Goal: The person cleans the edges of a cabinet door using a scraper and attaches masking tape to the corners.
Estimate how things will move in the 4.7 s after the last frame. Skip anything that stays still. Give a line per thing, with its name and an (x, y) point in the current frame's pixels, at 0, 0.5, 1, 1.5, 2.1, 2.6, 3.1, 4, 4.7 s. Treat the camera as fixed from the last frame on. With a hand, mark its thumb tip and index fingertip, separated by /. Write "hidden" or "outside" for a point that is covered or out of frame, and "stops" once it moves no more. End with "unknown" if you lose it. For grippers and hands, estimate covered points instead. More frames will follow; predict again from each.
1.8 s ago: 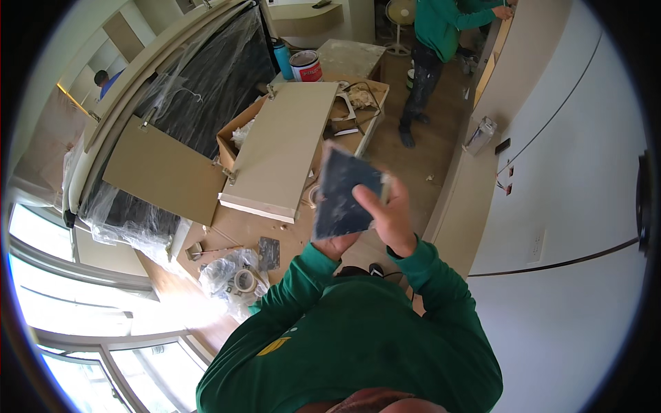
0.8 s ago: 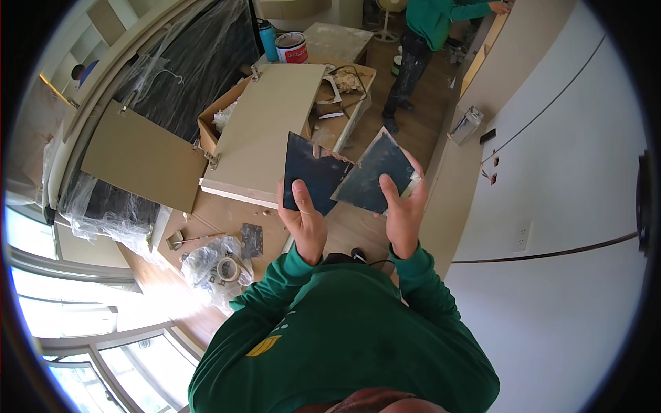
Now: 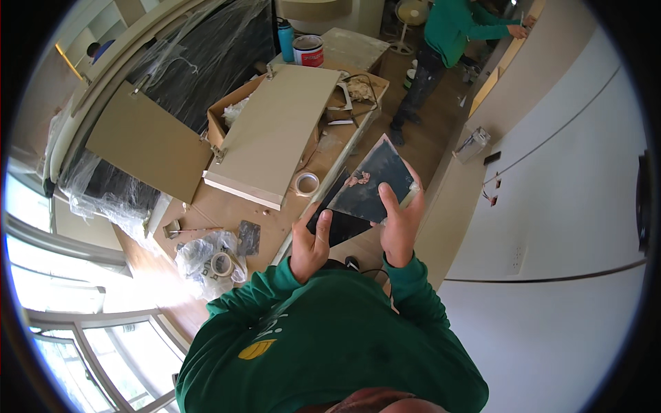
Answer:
dark blue metal scraper blade: (336, 215) (234, 230) (211, 235) (218, 250) (239, 254) (244, 245) stops
putty-edged metal scraper blade: (375, 183) (220, 208) (174, 225) (205, 251) (252, 237) stops
left hand: (328, 212)/(327, 200) (216, 233)/(228, 225) (194, 243)/(202, 233) (206, 252)/(222, 262) (234, 258)/(241, 256) (252, 270)/(254, 268) (224, 249)/(224, 238) (290, 261)/(261, 269) (262, 279)/(254, 286)
right hand: (386, 183)/(398, 163) (269, 201)/(266, 179) (215, 221)/(212, 208) (240, 252)/(233, 245) (270, 233)/(272, 230) (353, 243)/(353, 242) (415, 272)/(417, 272) (435, 239)/(438, 242) (411, 227)/(413, 229)

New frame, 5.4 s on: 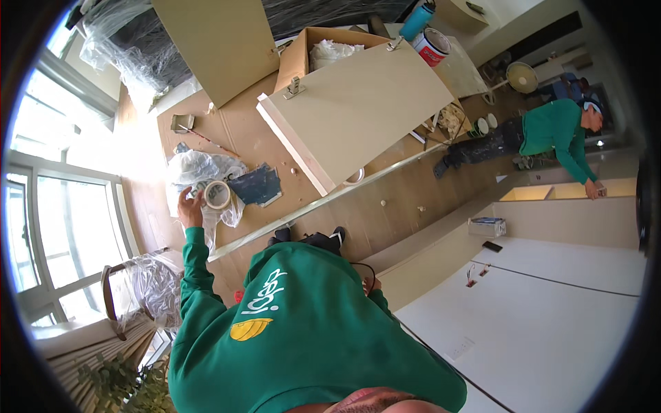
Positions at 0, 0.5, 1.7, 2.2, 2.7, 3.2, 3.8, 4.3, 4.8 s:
strip of masking tape: (296, 145) (296, 145) (299, 145) (299, 145) (234, 3) (259, 221) (269, 243) (243, 218) (248, 219)
left hand: (199, 192)/(191, 191) (200, 195)/(189, 187) (303, 179)/(298, 173) (313, 171)/(300, 164) (305, 168)/(296, 161) (228, 203)/(248, 196) (256, 214)/(272, 216) (230, 212)/(239, 211) (213, 197)/(206, 197)
right hand: (366, 274)/(364, 277) (366, 201)/(368, 179) (338, 186)/(341, 192) (314, 122)/(318, 131) outside (260, 233)/(265, 233) (264, 229)/(263, 237) (336, 208)/(327, 207) (403, 207)/(397, 207)

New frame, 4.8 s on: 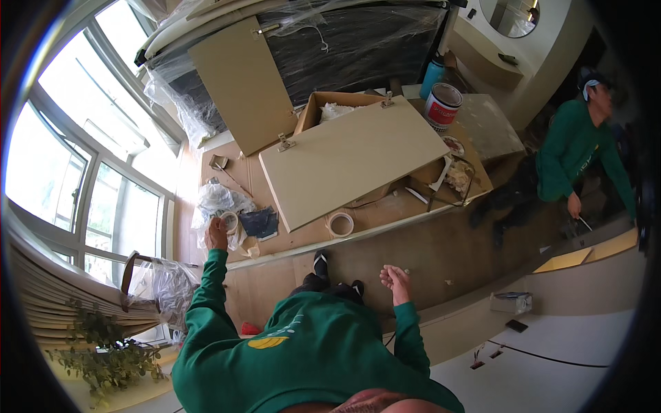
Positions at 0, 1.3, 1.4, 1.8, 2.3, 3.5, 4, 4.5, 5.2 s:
beige cabinet door with hinges: (353, 158) (350, 135) (349, 112) (179, 180) (169, 310) (177, 301) (164, 309) (164, 309) hidden
left hand: (225, 219)/(221, 218) (291, 125)/(284, 141) (279, 119)/(275, 135) (175, 254)/(184, 227) (188, 334)/(193, 315) (188, 299)/(205, 300) (193, 321)/(200, 322) outside unknown
right hand: (390, 267)/(385, 266) (386, 176)/(389, 163) (392, 156)/(392, 141) (231, 148)/(227, 139) (144, 280)/(146, 270) (175, 286)/(174, 280) (172, 312)/(174, 311) (191, 397)/(190, 405) (116, 391)/(125, 394)

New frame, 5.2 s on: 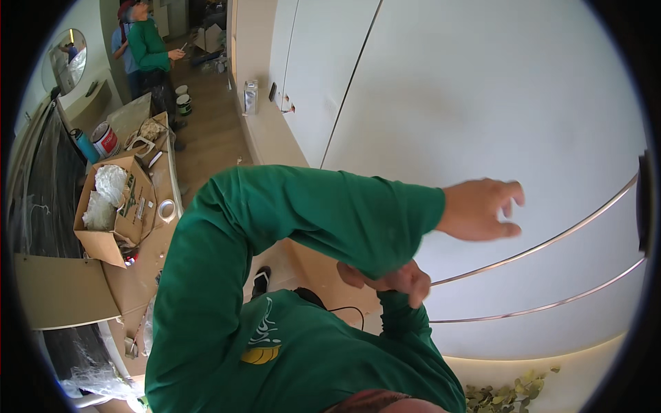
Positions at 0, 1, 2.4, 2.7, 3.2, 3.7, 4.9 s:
left hand: (516, 235)/(514, 207) (534, 365)/(542, 352) (547, 337)/(550, 316) (552, 313)/(552, 290) (378, 117)/(382, 107) (229, 155)/(231, 155) (76, 204)/(78, 202)
right hand: (404, 303)/(369, 266) (470, 306)/(456, 270) (494, 298)/(487, 262) (490, 282)/(481, 245) (308, 129)/(293, 113) (304, 231)/(308, 230) (223, 177)/(224, 179)

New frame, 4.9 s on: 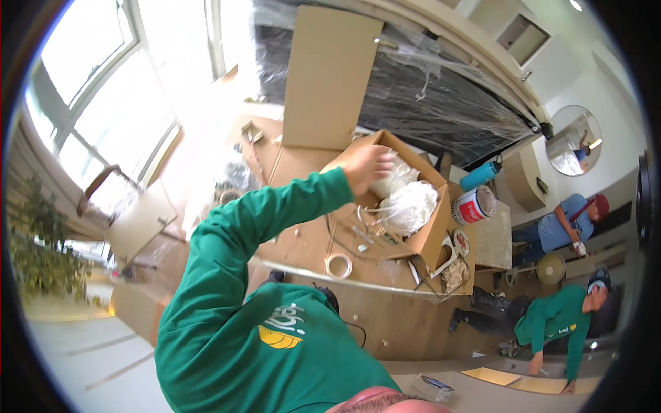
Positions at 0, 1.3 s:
left hand: (383, 146)/(386, 150) (289, 72)/(293, 79)
right hand: (355, 331)/(353, 330) (324, 356)/(322, 356)

